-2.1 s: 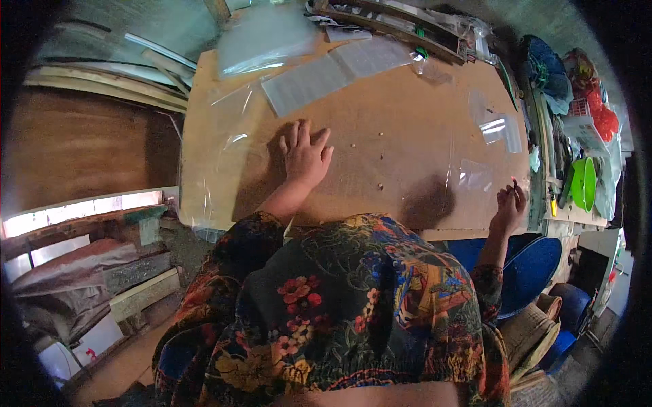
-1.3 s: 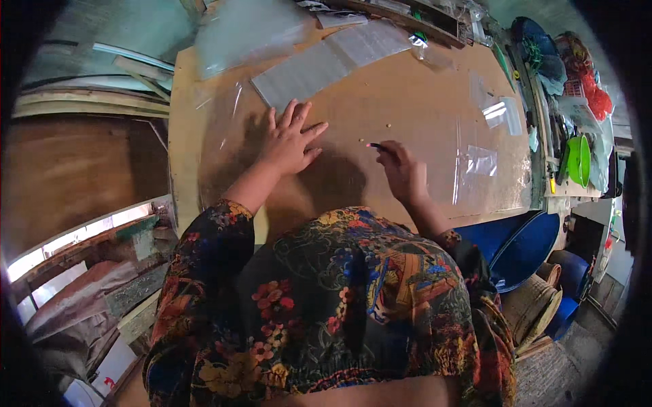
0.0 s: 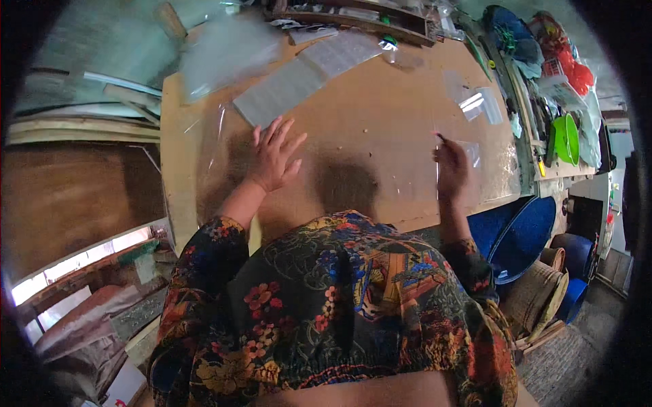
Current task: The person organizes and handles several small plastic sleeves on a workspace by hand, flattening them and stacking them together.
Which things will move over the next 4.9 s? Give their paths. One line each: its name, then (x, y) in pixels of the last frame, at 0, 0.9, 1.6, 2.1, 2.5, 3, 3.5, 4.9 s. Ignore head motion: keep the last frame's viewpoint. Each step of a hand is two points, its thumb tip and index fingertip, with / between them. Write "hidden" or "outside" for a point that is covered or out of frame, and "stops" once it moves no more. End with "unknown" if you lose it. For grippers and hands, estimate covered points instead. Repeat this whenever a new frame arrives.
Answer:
dark smoldering stick: (441, 138) (505, 166) hidden hidden hidden hidden hidden hidden
stack of long plastic sleeves: (308, 71) (308, 71) (308, 71) (308, 71) (310, 74) (310, 131) (325, 109) (311, 75)
long clear plastic sleeve: (387, 166) (436, 166) (229, 186) (200, 181) (208, 171) (203, 178) hidden hidden
long clear plastic sleeve: hidden hidden hidden hidden hidden hidden (461, 111) (442, 132)
left hand: (299, 164)/(304, 139) (348, 156)/(349, 151) (197, 168)/(188, 172) (210, 216)/(201, 201) (245, 215)/(230, 197) (283, 156)/(283, 146) (250, 94)/(263, 97) (428, 160)/(406, 157)
right hand: (440, 150)/(443, 142) (509, 175)/(516, 172) (246, 150)/(219, 130) (227, 132)/(214, 115) (280, 127)/(275, 114) (293, 142)/(297, 137) (501, 100)/(502, 105) (446, 159)/(444, 144)

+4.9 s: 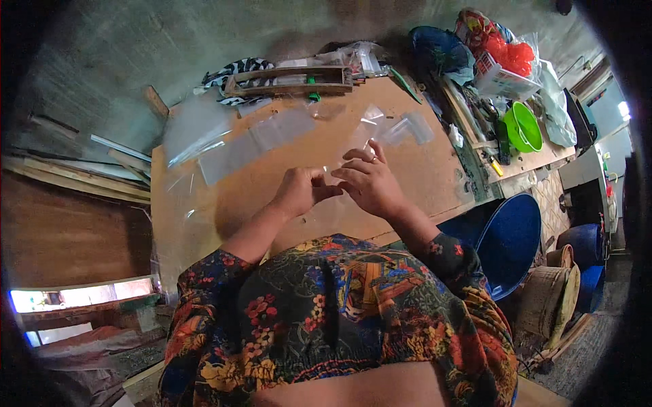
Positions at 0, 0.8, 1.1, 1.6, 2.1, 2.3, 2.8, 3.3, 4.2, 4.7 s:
long clear plastic sleeve: (346, 163) (336, 190) (336, 189) (342, 196) (347, 181) (345, 177) (362, 186) stops
small clear plastic piece: (374, 117) (374, 117) (374, 117) (374, 117) (374, 117) (374, 117) (363, 123) (375, 173) (378, 175) (369, 184)
left hand: (337, 190)/(320, 191) (311, 172)/(309, 164) (321, 209)/(321, 202) (317, 221)/(316, 189) (286, 221)/(290, 189) (293, 225)/(285, 198) (299, 213)/(285, 184) (368, 171)/(363, 168) (383, 179)/(375, 171) (360, 180)/(358, 180)
right hand: (348, 184)/(338, 172) (357, 215)/(359, 211) (343, 224)/(348, 219) (343, 196)/(341, 178) (363, 160)/(366, 143) (367, 142)/(365, 130) (372, 126)/(367, 122) (389, 161)/(387, 162) (382, 169)/(378, 170) (381, 179)/(380, 164)

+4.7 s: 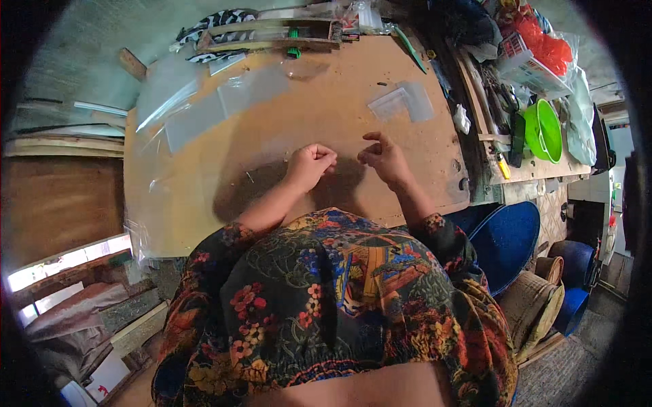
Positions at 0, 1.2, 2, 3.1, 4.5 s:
dark smoldering stick: (463, 184) (463, 184) (464, 183) (351, 151) (420, 154)
left hand: (334, 155)/(333, 154) (338, 163)/(340, 140) (338, 163)/(338, 140) (333, 166)/(341, 140) (335, 159)/(334, 136)
right hand: (359, 156)/(363, 138) (362, 182)/(364, 161) (458, 184)/(465, 184) (359, 155)/(360, 152) (423, 158)/(423, 159)

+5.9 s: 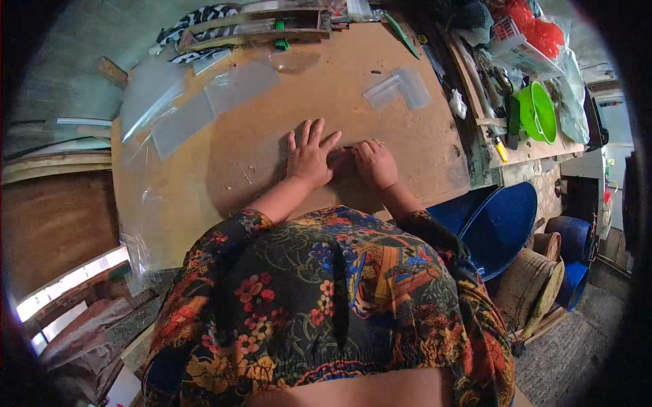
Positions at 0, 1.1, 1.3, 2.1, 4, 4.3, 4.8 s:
dark smoldering stick: (349, 149) (414, 140) (421, 141) (428, 146) (243, 171) (228, 175) (224, 177)
small clear plastic piece: hidden hidden hidden (278, 128) (206, 163) stops
left hand: (331, 161)/(337, 134) (333, 166)/(332, 141) (284, 161)/(281, 143) (283, 152)/(284, 131) (213, 188)/(210, 168) (212, 192)/(208, 171) (211, 193)/(209, 172)
right hand: (356, 152)/(358, 149) (418, 144)/(413, 145) (425, 146)/(420, 147) (432, 149)/(426, 152) (252, 177)/(252, 168) (235, 178)/(233, 169) (229, 181)/(229, 174)

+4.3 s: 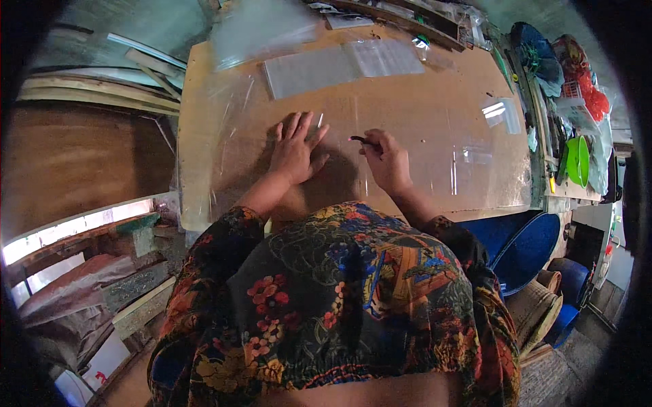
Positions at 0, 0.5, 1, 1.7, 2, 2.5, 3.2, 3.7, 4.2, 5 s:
dark smoldering stick: (360, 139) (350, 141) (343, 145) (338, 144) (351, 132) (489, 166) (520, 183) hidden hidden hidden
long clear plastic sleeve: (397, 163) (397, 163) (397, 163) (397, 163) (397, 163) (397, 163) (397, 163) (397, 170) (379, 156) (286, 173)
small clear plastic piece: (319, 122) (318, 123) (317, 123) (317, 123) (318, 122) (327, 97) (459, 111) (481, 113) hidden hidden
left hand: (324, 154)/(327, 130) (319, 155)/(326, 131) (310, 158)/(325, 131) (314, 160)/(325, 131) (319, 158)/(325, 129) (313, 103)/(316, 85) (463, 101)/(459, 106) (341, 146)/(328, 127) (356, 150)/(350, 148) (225, 219)/(222, 210)
right hand: (368, 145)/(369, 136) (356, 147)/(356, 140) (352, 151)/(347, 142) (347, 150)/(342, 144) (361, 141)/(359, 134) (485, 173)/(489, 169) (518, 186)/(522, 184) (506, 175)/(511, 169) (410, 129)/(402, 101) (330, 143)/(324, 134)

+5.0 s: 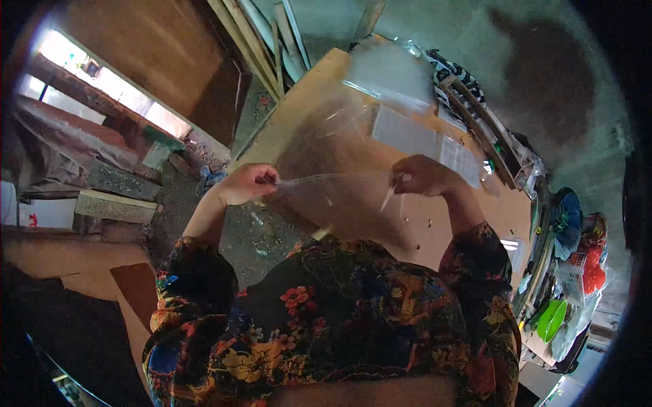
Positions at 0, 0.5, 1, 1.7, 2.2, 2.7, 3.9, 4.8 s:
stack of long plastic sleeves: (433, 144) (433, 144) (433, 144) (433, 144) (433, 144) (433, 144) (398, 177) (432, 131)
long clear plastic sleeve: (331, 193) (298, 174) (299, 172) (328, 204) (320, 215) (318, 178) (310, 135) hidden
left hand: (273, 192)/(275, 183) (241, 188)/(237, 175) (232, 176)/(233, 173) (255, 214)/(257, 211) (259, 219)/(260, 215) (243, 189)/(245, 186) (367, 180)/(373, 184) (404, 113)/(403, 121)
right hand: (395, 194)/(393, 185) (320, 165)/(321, 141) (332, 162)/(328, 148) (328, 204)/(322, 170) (364, 226)/(354, 220) (327, 132)/(321, 122) (386, 186)/(386, 187) (570, 285)/(572, 280)

